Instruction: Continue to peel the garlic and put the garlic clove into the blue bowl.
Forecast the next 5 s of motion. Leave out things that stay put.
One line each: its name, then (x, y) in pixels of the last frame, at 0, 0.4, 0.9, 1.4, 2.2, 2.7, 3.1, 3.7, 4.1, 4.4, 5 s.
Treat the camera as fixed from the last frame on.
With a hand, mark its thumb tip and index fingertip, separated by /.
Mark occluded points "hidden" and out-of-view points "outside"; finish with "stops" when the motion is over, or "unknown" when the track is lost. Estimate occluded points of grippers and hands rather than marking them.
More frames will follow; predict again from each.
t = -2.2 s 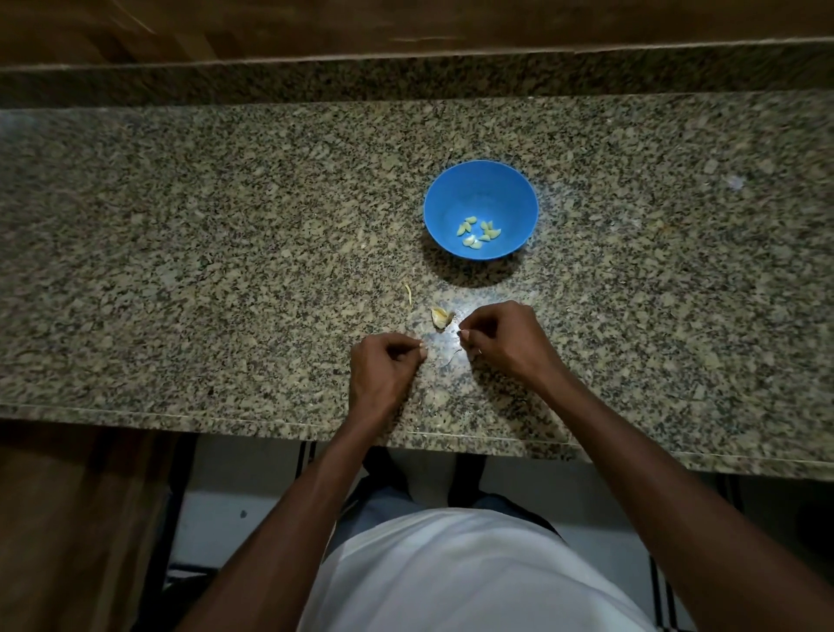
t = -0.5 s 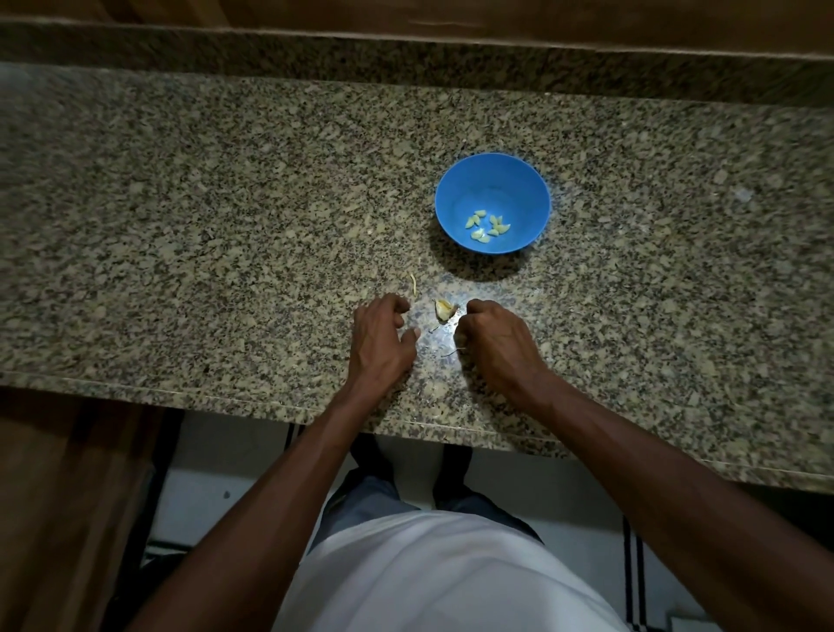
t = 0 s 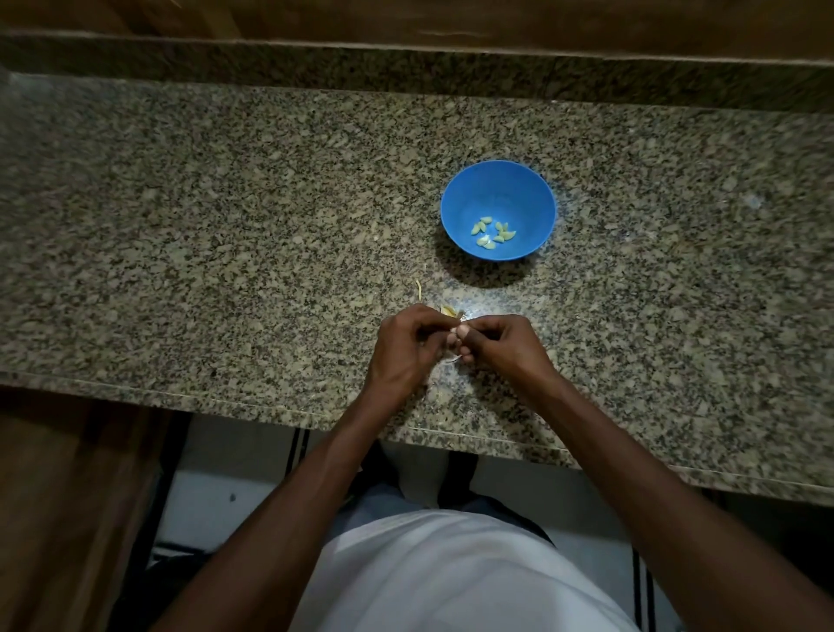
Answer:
left hand: (446, 331)/(453, 322) (455, 333)/(449, 327) (456, 335)/(449, 330) (449, 335)/(447, 331) (443, 335)/(439, 330) (448, 335)/(446, 332) (446, 339)/(441, 339) (452, 329)/(445, 330) (456, 323)/(446, 332) (446, 316)/(444, 332) (447, 311)/(451, 330)

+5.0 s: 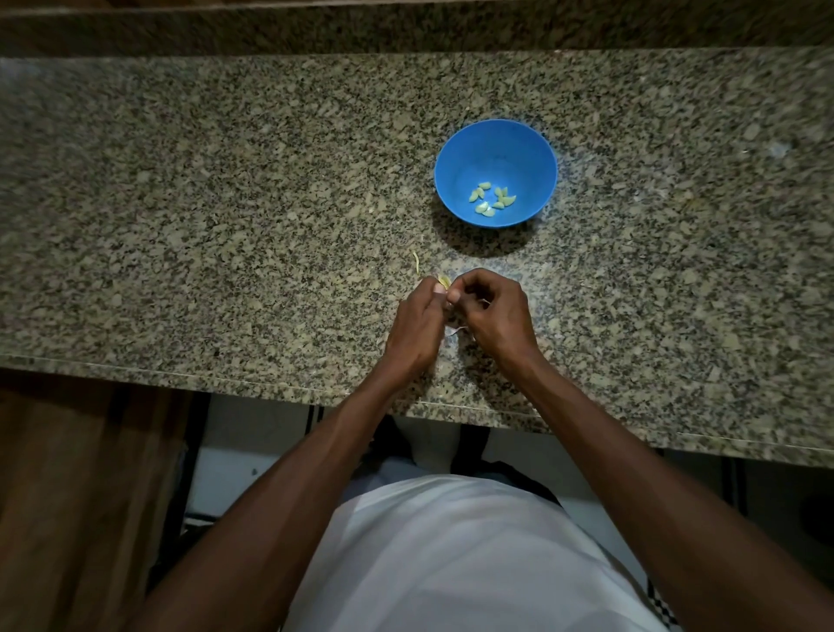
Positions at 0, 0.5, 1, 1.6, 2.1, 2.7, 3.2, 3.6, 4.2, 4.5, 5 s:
left hand: (443, 282)/(448, 302) (439, 293)/(451, 304) (433, 285)/(435, 293) (448, 302)/(442, 285) (441, 296)/(439, 291) (441, 303)/(442, 299) (445, 301)/(440, 292) (446, 303)/(444, 299) (455, 298)/(440, 302) (454, 304)/(440, 307) (445, 297)/(445, 307)
right hand: (452, 293)/(453, 299) (456, 296)/(453, 298) (450, 292)/(452, 293) (453, 297)/(449, 300) (451, 301)/(450, 301) (451, 297)/(448, 303) (473, 299)/(460, 297) (455, 300)/(455, 294) (453, 305)/(454, 296) (454, 308)/(452, 299) (459, 299)/(454, 290)

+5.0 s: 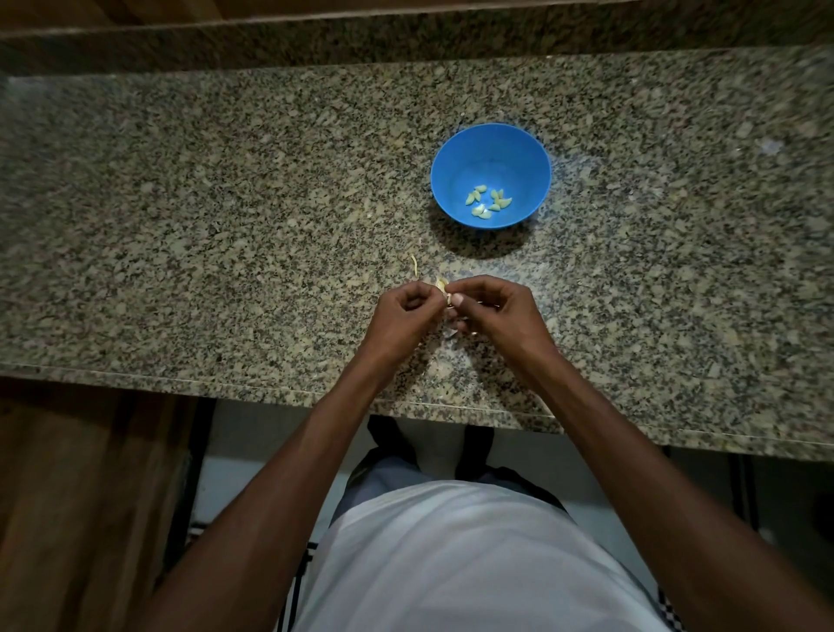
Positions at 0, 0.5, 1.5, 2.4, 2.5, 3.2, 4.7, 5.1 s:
small garlic clove: (448, 298) (453, 300) (443, 307) (475, 295) (501, 273) hidden hidden hidden
left hand: (443, 298)/(443, 308) (453, 301)/(448, 300) (437, 308)/(438, 307) (438, 308)/(428, 304) (439, 303)/(433, 302) (419, 320)/(424, 309) (407, 341)/(429, 326) (386, 320)/(399, 275)
right hand: (456, 300)/(451, 291) (454, 297)/(452, 292) (448, 307)/(447, 295) (485, 297)/(478, 291) (510, 278)/(503, 270) (543, 275)/(531, 262) (469, 356)/(454, 339) (457, 372)/(443, 363)

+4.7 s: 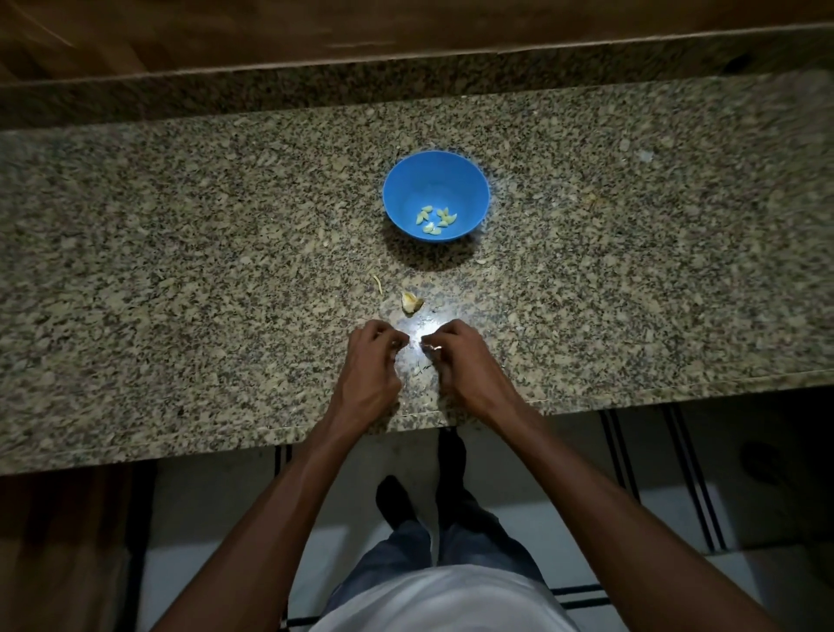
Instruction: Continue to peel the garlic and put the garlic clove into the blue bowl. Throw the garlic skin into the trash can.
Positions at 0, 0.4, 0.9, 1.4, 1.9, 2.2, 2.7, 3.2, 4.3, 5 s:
garlic skin scraps: (378, 283) (378, 283) (378, 283) (378, 283) (378, 283) (379, 379) (403, 389) (410, 379) (284, 379) outside
left hand: (384, 357)/(403, 339) (360, 340)/(367, 295) (371, 362)/(383, 341) (337, 375)/(358, 339) (344, 394)/(356, 346) (365, 400)/(374, 358) (415, 405)/(397, 368) (400, 389)/(404, 375) (268, 381)/(281, 377) outside
right hand: (446, 360)/(429, 347) (438, 377)/(422, 371) (457, 345)/(445, 344) (434, 362)/(423, 344) (433, 381)/(416, 362) (419, 388)/(410, 365) (422, 401)/(416, 388) (423, 390)/(406, 373) (285, 380)/(276, 383) outside

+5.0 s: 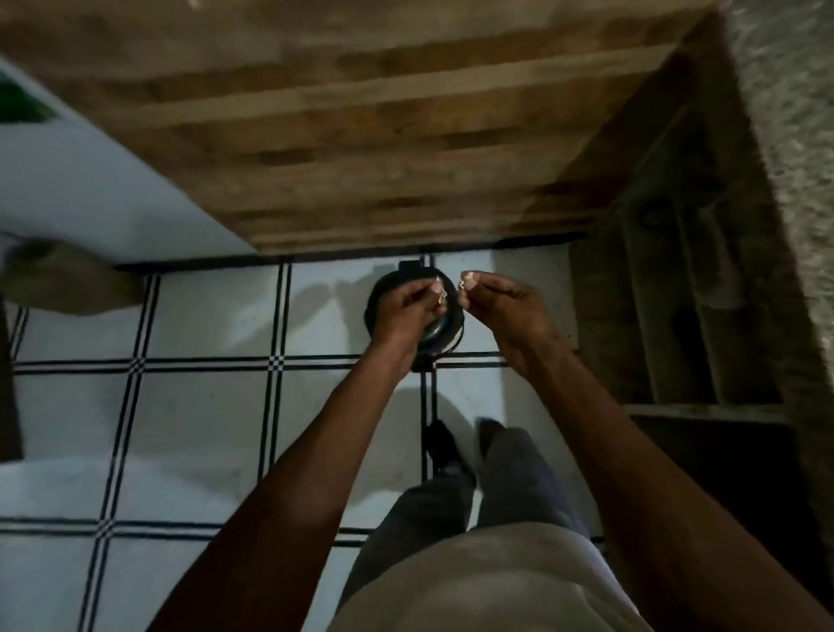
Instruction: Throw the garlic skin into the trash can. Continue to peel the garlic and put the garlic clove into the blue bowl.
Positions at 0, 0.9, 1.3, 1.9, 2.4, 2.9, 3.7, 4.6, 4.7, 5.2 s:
garlic skin scraps: (451, 288) (377, 301) hidden hidden hidden hidden hidden hidden hidden hidden
left hand: (438, 290)/(441, 286) (375, 309)/(375, 304) (383, 315)/(386, 312) (386, 295)/(394, 301) (404, 283)/(408, 284) (550, 254)/(551, 256) outside outside outside outside
right hand: (466, 290)/(462, 284) (384, 304)/(383, 299) (409, 314)/(401, 309) (390, 294)/(395, 293) (409, 298)/(410, 296) (604, 282)/(602, 274) outside outside outside outside

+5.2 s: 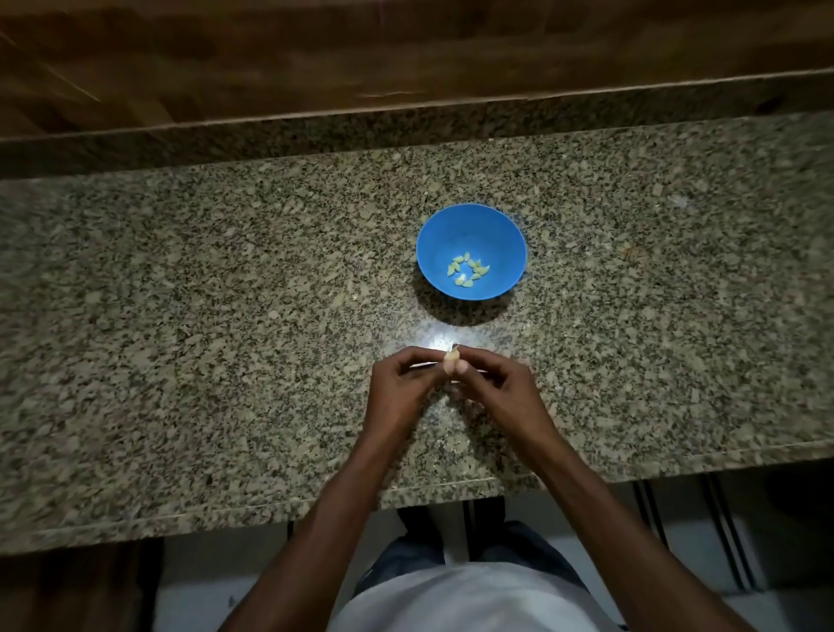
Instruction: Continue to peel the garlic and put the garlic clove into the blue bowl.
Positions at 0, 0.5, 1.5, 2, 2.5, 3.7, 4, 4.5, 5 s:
partial garlic bulb: (451, 358) (449, 372) (458, 329) stops
small garlic clove: hidden hidden (472, 359) (466, 369) (463, 372) (471, 379) (475, 371) hidden hidden
left hand: (453, 366)/(447, 361) (454, 369)/(447, 369) (469, 361)/(452, 345) (447, 379)/(439, 366) (426, 374)/(424, 361) (419, 372)/(424, 366) stops
right hand: (459, 365)/(455, 352) (455, 370)/(450, 361) (475, 354)/(470, 351) (471, 372)/(466, 371) (471, 370)/(464, 373) (475, 378)/(471, 382) (482, 371)/(475, 371) (493, 386)/(488, 390) (487, 375)/(483, 383)

